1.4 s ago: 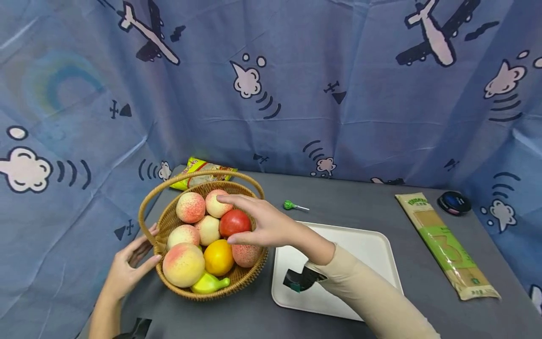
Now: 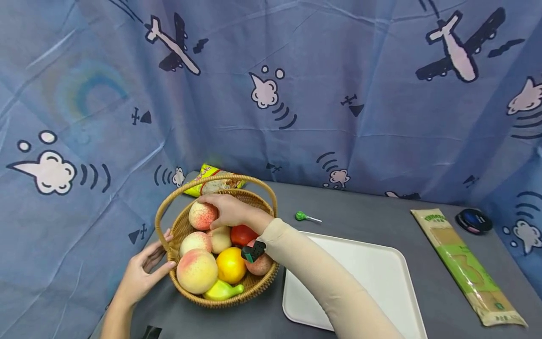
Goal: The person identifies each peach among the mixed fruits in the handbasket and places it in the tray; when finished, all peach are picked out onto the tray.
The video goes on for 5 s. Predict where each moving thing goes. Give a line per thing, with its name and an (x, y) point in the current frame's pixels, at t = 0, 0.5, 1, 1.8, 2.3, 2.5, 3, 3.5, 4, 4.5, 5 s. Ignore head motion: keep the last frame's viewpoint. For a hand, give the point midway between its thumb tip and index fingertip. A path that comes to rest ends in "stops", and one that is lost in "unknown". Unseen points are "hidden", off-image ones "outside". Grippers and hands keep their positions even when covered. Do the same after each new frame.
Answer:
red-speckled peach: (203, 215) (203, 215) (202, 210) (252, 238) (324, 239) (322, 247) (314, 244) (311, 242) stops
right hand: (213, 213) (211, 214) (210, 209) (261, 235) (333, 238) (330, 244) (321, 239) (316, 241) (318, 239) (318, 230) (280, 230)

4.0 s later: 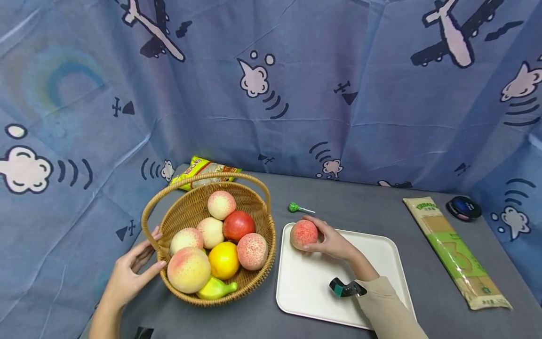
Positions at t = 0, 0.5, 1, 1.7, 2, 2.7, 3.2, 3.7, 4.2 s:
smooth yellow-pink peach: (189, 269) (189, 269) (189, 269) (189, 269) (190, 269) (190, 270) (203, 258) (261, 243) (337, 238)
right hand: (312, 230) (311, 222) (272, 224) (192, 245) (191, 264) (194, 268) (210, 256) (272, 241) (347, 234)

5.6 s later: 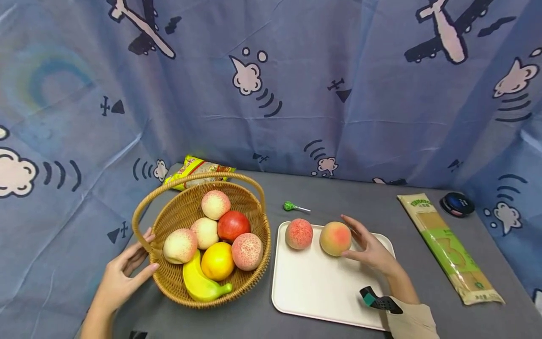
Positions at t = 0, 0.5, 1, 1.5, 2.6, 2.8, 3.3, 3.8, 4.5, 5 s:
red-speckled peach: (215, 204) (215, 204) (215, 204) (215, 204) (215, 205) (215, 204) (214, 204) (205, 199) (206, 215) (257, 224)
right hand: (349, 233) (342, 230) (300, 233) (236, 217) (215, 195) (217, 196) (218, 200) (211, 196) (218, 212) (271, 224)

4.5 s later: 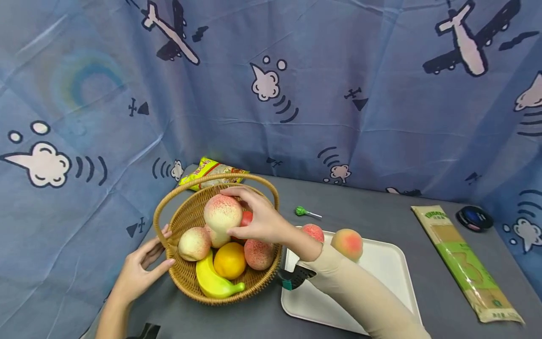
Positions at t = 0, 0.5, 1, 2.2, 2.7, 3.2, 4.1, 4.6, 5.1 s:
red-speckled peach: (223, 214) (271, 225) (345, 238) (385, 253) (382, 258) stops
right hand: (234, 212) (285, 227) (359, 239) (400, 253) (393, 257) (395, 243) (250, 221) (203, 215) (203, 227)

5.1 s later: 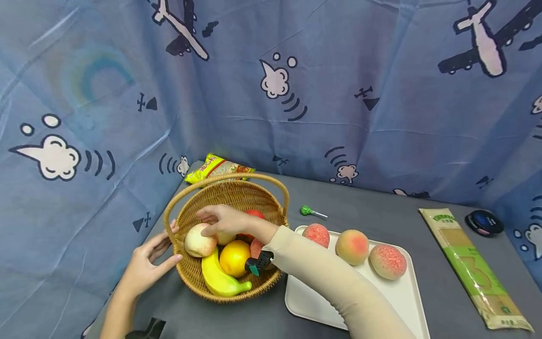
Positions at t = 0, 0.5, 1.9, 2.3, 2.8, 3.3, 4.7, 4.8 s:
red-speckled peach: (201, 240) (199, 246) (299, 245) (323, 265) (318, 282) (315, 284) stops
right hand: (208, 224) (204, 242) (304, 243) (328, 261) (322, 280) (320, 283) (242, 216) (235, 212)

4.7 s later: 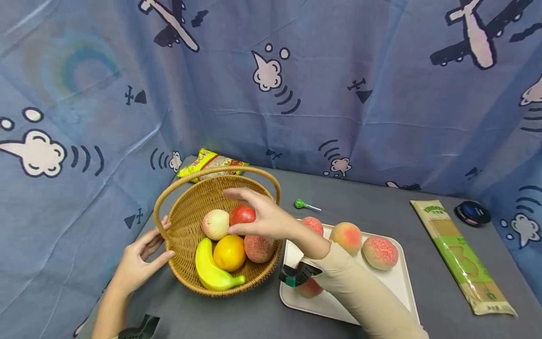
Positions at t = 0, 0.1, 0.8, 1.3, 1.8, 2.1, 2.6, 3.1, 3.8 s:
red-speckled peach: (217, 224) (217, 224) (217, 224) (217, 224) (215, 223) (206, 216) (203, 209) (243, 221) (328, 254)
right hand: (236, 210) (228, 207) (211, 209) (217, 217) (217, 221) (211, 213) (210, 205) (254, 216) (342, 251)

